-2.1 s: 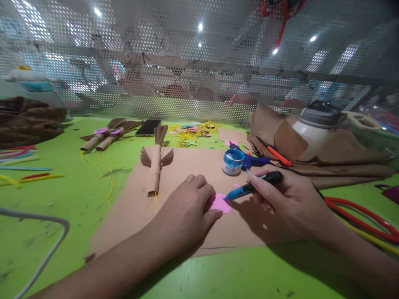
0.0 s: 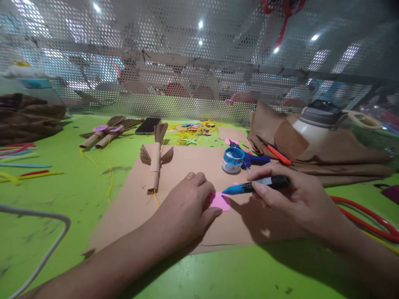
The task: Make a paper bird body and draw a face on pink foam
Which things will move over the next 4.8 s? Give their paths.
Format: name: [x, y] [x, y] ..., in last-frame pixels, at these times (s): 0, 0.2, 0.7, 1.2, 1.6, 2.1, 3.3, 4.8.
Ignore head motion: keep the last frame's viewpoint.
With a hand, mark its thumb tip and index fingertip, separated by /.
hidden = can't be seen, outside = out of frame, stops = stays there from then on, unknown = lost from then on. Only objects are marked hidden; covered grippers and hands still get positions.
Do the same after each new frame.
blue and black marker pen: [255, 186] [254, 190] [253, 192] [254, 192] [258, 188] [254, 191] [257, 187] [248, 193]
right hand: [254, 186]/[251, 186] [257, 192]/[248, 189] [255, 193]/[245, 192] [254, 195]/[246, 193] [257, 188]/[252, 189] [254, 193]/[248, 191] [256, 187]/[252, 189] [247, 194]/[241, 193]

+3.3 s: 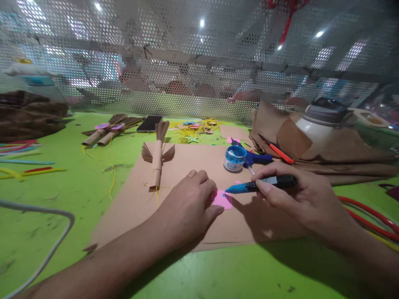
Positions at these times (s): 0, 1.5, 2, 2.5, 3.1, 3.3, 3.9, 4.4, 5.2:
blue and black marker pen: [260, 185] [251, 191] stops
right hand: [259, 185]/[254, 187] [250, 192]/[243, 191] [251, 192]/[245, 192] [250, 192]/[244, 192] [249, 193]/[243, 192] [248, 193]/[243, 191] [251, 194]/[246, 197] [251, 194]/[248, 195] [249, 193]/[244, 191]

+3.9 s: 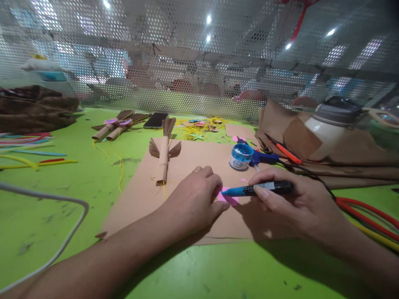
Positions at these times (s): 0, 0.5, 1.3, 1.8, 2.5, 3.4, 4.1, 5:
blue and black marker pen: [257, 189] [258, 189] [256, 188] [258, 189] [256, 188] [258, 186] [267, 179] [263, 182]
right hand: [257, 191]/[253, 193] [258, 191]/[254, 192] [256, 189]/[250, 188] [257, 189]/[254, 189] [256, 190]/[251, 189] [259, 186]/[254, 187] [267, 175]/[263, 179] [264, 183]/[257, 184]

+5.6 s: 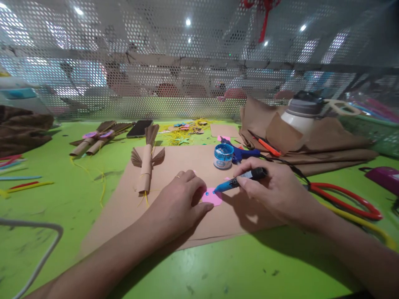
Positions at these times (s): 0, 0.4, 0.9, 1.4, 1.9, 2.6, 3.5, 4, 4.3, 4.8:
blue and black marker pen: [240, 180] [241, 180] [241, 180] [240, 182] [244, 179] [242, 182] [245, 178] [237, 184] stops
right hand: [241, 180]/[237, 183] [241, 180]/[237, 183] [241, 179]/[238, 182] [239, 181]/[236, 184] [241, 177]/[240, 179] [241, 180]/[239, 184] [244, 177]/[241, 178] [237, 183]/[235, 186] [235, 184]/[231, 185] [234, 186]/[230, 186]

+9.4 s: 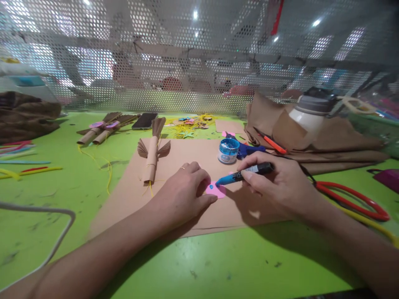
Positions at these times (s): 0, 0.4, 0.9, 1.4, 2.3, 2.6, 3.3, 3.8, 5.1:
blue and black marker pen: [244, 174] [244, 174] [246, 174] [250, 173] [251, 169] [275, 141] [237, 131] [268, 116] [239, 168]
left hand: [216, 196]/[208, 190] [216, 196]/[208, 190] [215, 196]/[208, 189] [216, 196]/[208, 190] [215, 195]/[207, 189] [212, 194]/[206, 190] [204, 198]/[201, 193] [202, 198]/[200, 193] [212, 195]/[205, 192]
right hand: [243, 175]/[239, 175] [243, 175]/[240, 176] [246, 174]/[241, 174] [249, 172]/[245, 174] [250, 167]/[248, 169] [280, 134]/[276, 139] [231, 132]/[236, 137] [277, 105]/[271, 118] [236, 161]/[239, 167]

